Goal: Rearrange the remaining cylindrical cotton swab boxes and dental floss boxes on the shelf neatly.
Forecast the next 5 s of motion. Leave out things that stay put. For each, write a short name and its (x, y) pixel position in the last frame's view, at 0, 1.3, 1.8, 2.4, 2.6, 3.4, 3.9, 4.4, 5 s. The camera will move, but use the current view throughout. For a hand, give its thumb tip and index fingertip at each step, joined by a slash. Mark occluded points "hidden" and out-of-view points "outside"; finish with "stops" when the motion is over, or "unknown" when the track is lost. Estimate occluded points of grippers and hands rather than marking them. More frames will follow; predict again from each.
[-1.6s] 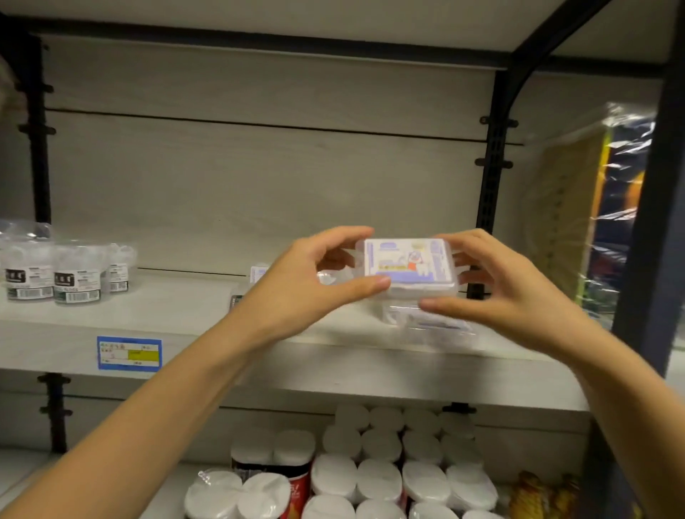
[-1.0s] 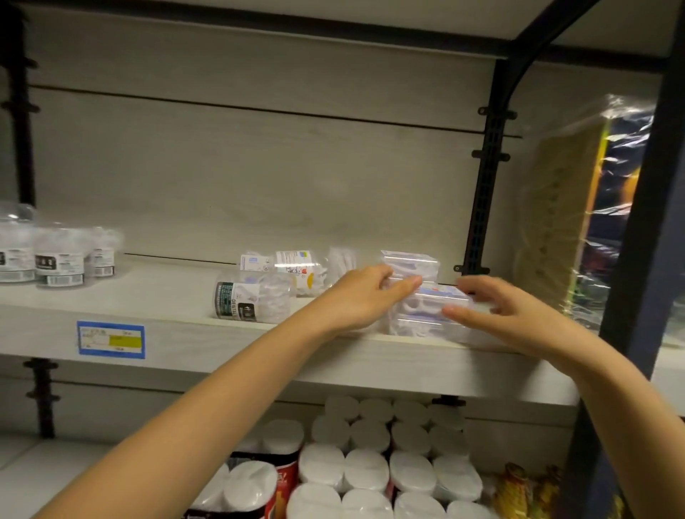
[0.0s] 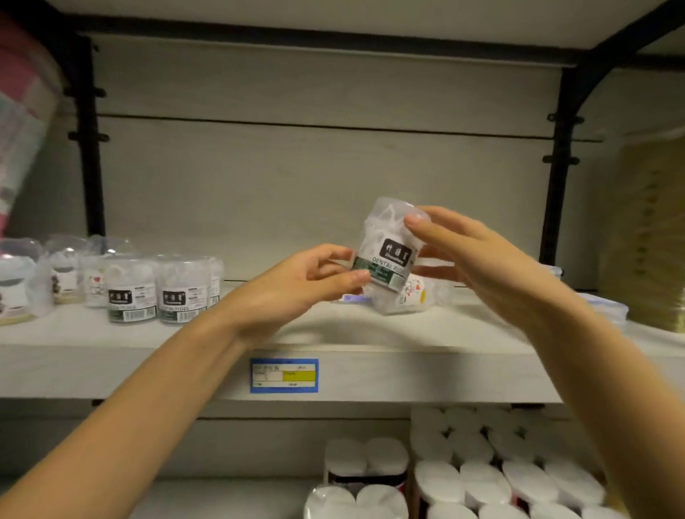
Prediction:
green-label cylindrical floss jar: (390, 245) (87, 299) (98, 300) (108, 299) stops
domed jar with white cartoon label: (405, 295) (405, 295) (405, 295) (405, 295) (405, 295) (399, 279) (392, 275) (284, 261) outside
left hand: (369, 280)/(370, 260) (71, 273)/(95, 243) (82, 292)/(102, 250) (244, 315)/(255, 317) (371, 268)/(373, 263) (406, 270)/(385, 242) (395, 268)/(377, 246) (274, 260)/(269, 222) outside
right hand: (403, 222)/(386, 218) (86, 271)/(110, 248) (108, 283)/(115, 258) (302, 322)/(292, 327) (419, 274)/(409, 255) (429, 276)/(418, 245) (430, 268)/(397, 223) (294, 245)/(297, 183) outside

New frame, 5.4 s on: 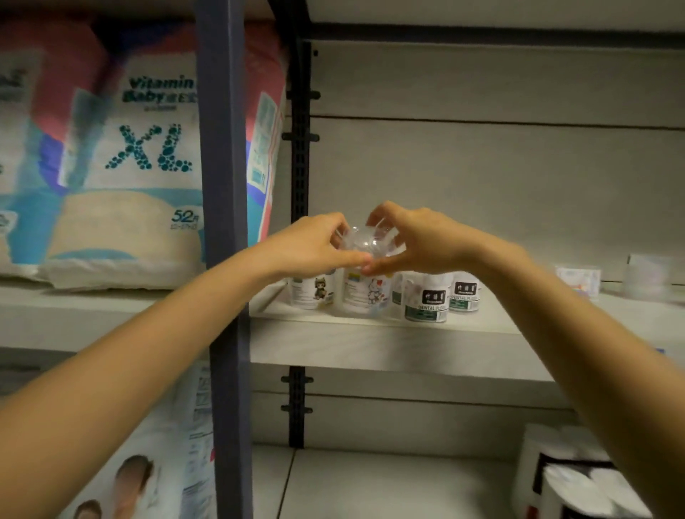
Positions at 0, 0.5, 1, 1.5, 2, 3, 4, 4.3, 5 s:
rectangular dental floss box: (578, 282) (578, 282) (578, 282) (578, 282) (577, 281) outside outside stops
green-label cylindrical floss jar: (646, 277) (646, 277) (646, 277) (646, 277) (646, 277) (646, 277) (646, 277) (646, 277) (640, 261)
left hand: (377, 258)/(355, 239) (374, 248)/(370, 220) (448, 216)/(442, 223) (597, 242)/(598, 248) (562, 296)/(562, 295) outside outside (668, 271)/(675, 281) (616, 254)/(605, 263)
right hand: (358, 273)/(363, 222) (366, 260)/(359, 226) (487, 229)/(483, 229) (644, 258)/(620, 250) (613, 290)/(590, 292) outside outside outside (618, 237)/(621, 248)

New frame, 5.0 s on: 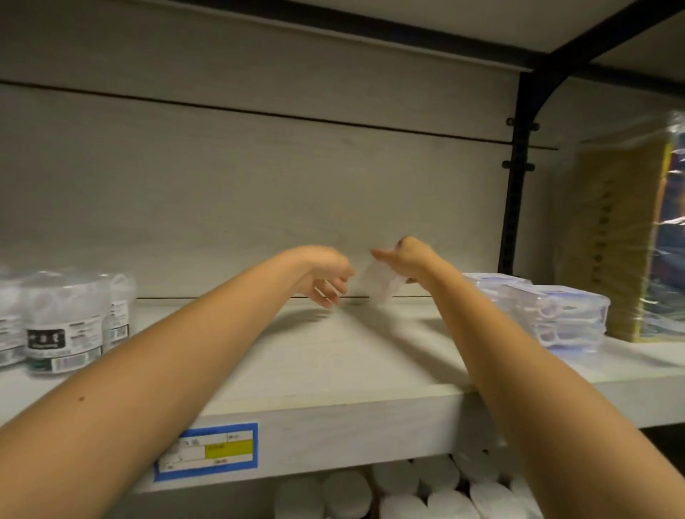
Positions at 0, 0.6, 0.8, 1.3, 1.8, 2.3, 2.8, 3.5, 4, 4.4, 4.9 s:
green-label cylindrical floss jar: outside outside outside outside outside outside outside (104, 282) (235, 350) (239, 338) (244, 307)
green-label cylindrical floss jar: (382, 278) (350, 316) (333, 318) (223, 337) outside outside outside (161, 284) (306, 354) (304, 339) (293, 304)
left hand: (354, 272)/(349, 282) (307, 293)/(329, 262) (318, 283)/(332, 245) (237, 292)/(267, 259) outside/(30, 237) outside/(7, 285) outside (104, 234)/(104, 195) (249, 309)/(238, 275) (238, 307)/(249, 276) (244, 284)/(245, 264)
right hand: (369, 250)/(382, 263) (345, 334)/(363, 285) (299, 354)/(359, 282) (210, 369)/(271, 256) outside outside/(22, 279) outside/(29, 252) (168, 240)/(216, 198) (296, 321)/(306, 282) (312, 313)/(301, 290) (299, 287)/(296, 268)

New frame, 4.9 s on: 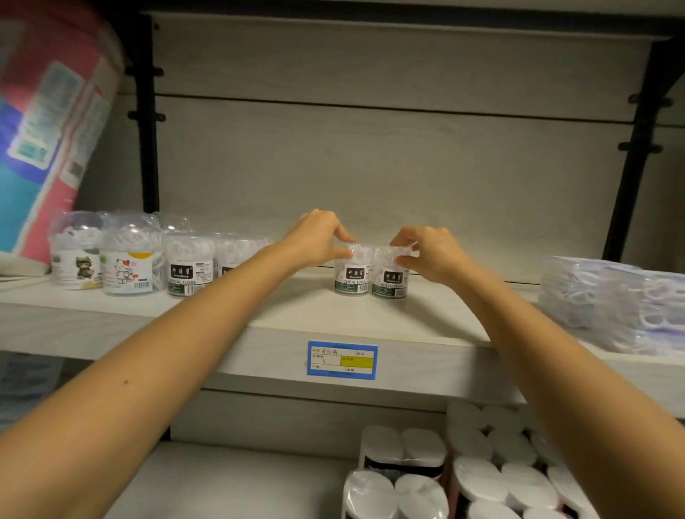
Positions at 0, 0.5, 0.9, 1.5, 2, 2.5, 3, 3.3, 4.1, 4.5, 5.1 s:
green-label cylindrical floss jar: (392, 272) (372, 274) stops
green-label cylindrical floss jar: hidden (172, 265) (166, 264) (186, 220) (358, 254) (358, 286) (351, 277) (346, 285) stops
green-label cylindrical floss jar: (239, 276) (239, 276) (242, 270) (265, 227) (420, 255) (413, 290) (396, 278) (389, 282) stops
green-label cylindrical floss jar: (210, 259) (210, 259) (210, 259) (210, 259) (210, 259) (210, 259) (210, 259) (210, 259) (202, 257) (198, 248) (213, 235)
green-label cylindrical floss jar: (252, 264) (252, 264) (252, 264) (252, 264) (252, 264) (252, 264) (252, 264) (252, 264) (263, 262) (263, 253) (293, 243)
left hand: (353, 252)/(352, 236) (203, 185)/(211, 188) (205, 235)/(206, 230) (217, 194)/(232, 184) (381, 225)/(377, 211) (376, 257)/(369, 235) (358, 249)/(356, 241) (320, 213)/(320, 208) (213, 240)/(223, 225) (215, 230)/(222, 221) (217, 209)/(246, 188)
right hand: (397, 258)/(393, 242) (320, 196)/(308, 192) (221, 243)/(252, 226) (241, 208)/(276, 185) (407, 232)/(418, 211) (420, 260)/(416, 235) (406, 251)/(404, 248) (402, 229)/(402, 205) (239, 244)/(259, 228) (240, 236)/(260, 217) (263, 213)/(284, 188)

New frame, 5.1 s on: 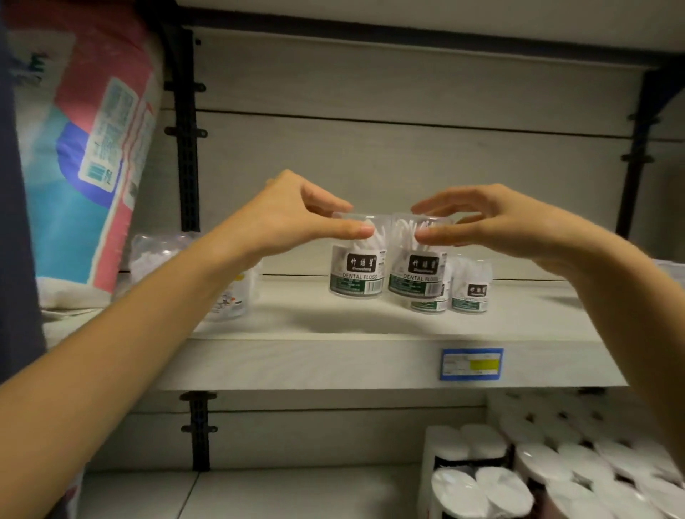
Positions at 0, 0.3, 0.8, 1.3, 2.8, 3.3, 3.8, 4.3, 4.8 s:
green-label cylindrical floss jar: (360, 256) (442, 281) (456, 297) (447, 293) (451, 300) stops
green-label cylindrical floss jar: (418, 258) (497, 280) (500, 299) (485, 293) (487, 302) stops
domed jar with white cartoon label: (230, 295) (230, 295) (230, 295) (230, 295) (210, 278) (301, 270) (361, 289) (360, 276) (364, 276)
domed jar with dark cartoon label: (155, 257) (155, 257) (155, 257) (155, 257) (160, 279) (242, 272) (300, 288) (310, 276) (308, 280)
left hand: (376, 231)/(360, 208) (462, 261)/(427, 234) (470, 280)/(459, 245) (458, 271)/(448, 246) (164, 246)/(147, 228) (240, 234)/(231, 218) (308, 258)/(294, 224) (317, 267)/(318, 237) (210, 212)/(218, 221)
right hand: (422, 233)/(403, 207) (511, 264)/(480, 233) (525, 278)/(508, 256) (510, 272)/(495, 249) (186, 263)/(213, 230) (281, 249)/(296, 214) (352, 262)/(354, 224) (361, 261)/(358, 238) (291, 240)/(286, 242)

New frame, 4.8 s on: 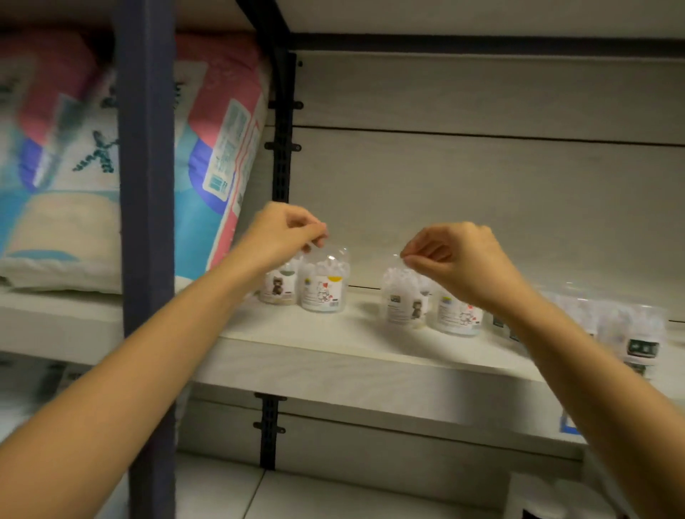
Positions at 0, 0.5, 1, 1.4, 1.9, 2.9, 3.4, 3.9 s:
domed jar with dark cartoon label: (280, 280) (282, 277) (300, 246) (420, 281) (441, 310) (407, 307) stops
domed jar with white cartoon label: (323, 280) (331, 279) (363, 258) (484, 298) (512, 320) (512, 316) stops
left hand: (324, 225)/(330, 233) (305, 241)/(281, 240) (324, 208)/(297, 196) (449, 235)/(406, 229) (469, 275)/(439, 236) outside/(676, 323) outside outside
right hand: (405, 258)/(400, 259) (317, 260)/(337, 241) (354, 236)/(363, 211) (485, 278)/(474, 241) (517, 298)/(503, 247) outside outside outside

